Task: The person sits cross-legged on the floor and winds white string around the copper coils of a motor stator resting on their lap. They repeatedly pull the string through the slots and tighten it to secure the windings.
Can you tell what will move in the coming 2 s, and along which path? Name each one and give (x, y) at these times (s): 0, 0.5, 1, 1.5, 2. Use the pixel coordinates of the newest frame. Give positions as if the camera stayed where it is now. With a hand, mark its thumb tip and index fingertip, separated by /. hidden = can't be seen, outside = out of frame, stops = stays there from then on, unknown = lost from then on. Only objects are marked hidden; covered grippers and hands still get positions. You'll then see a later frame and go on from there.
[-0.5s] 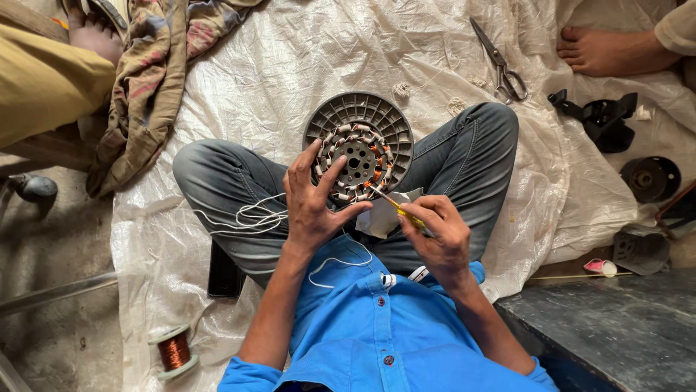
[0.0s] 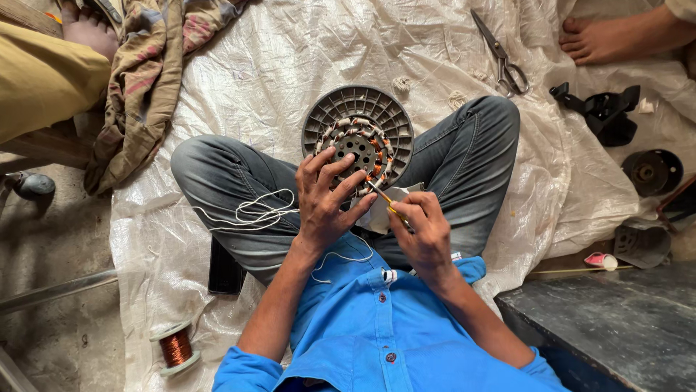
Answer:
yellow-handled screwdriver: (391, 205) (386, 197) (389, 197) (391, 195) (467, 148)
left hand: (374, 198)/(364, 174) (371, 196)/(366, 171) (373, 197)/(367, 172) (371, 198)/(362, 170) (358, 201)/(355, 175)
right hand: (390, 213)/(397, 205) (382, 202)/(384, 183) (383, 199)/(384, 180) (380, 196)/(384, 182) (451, 143)/(457, 128)

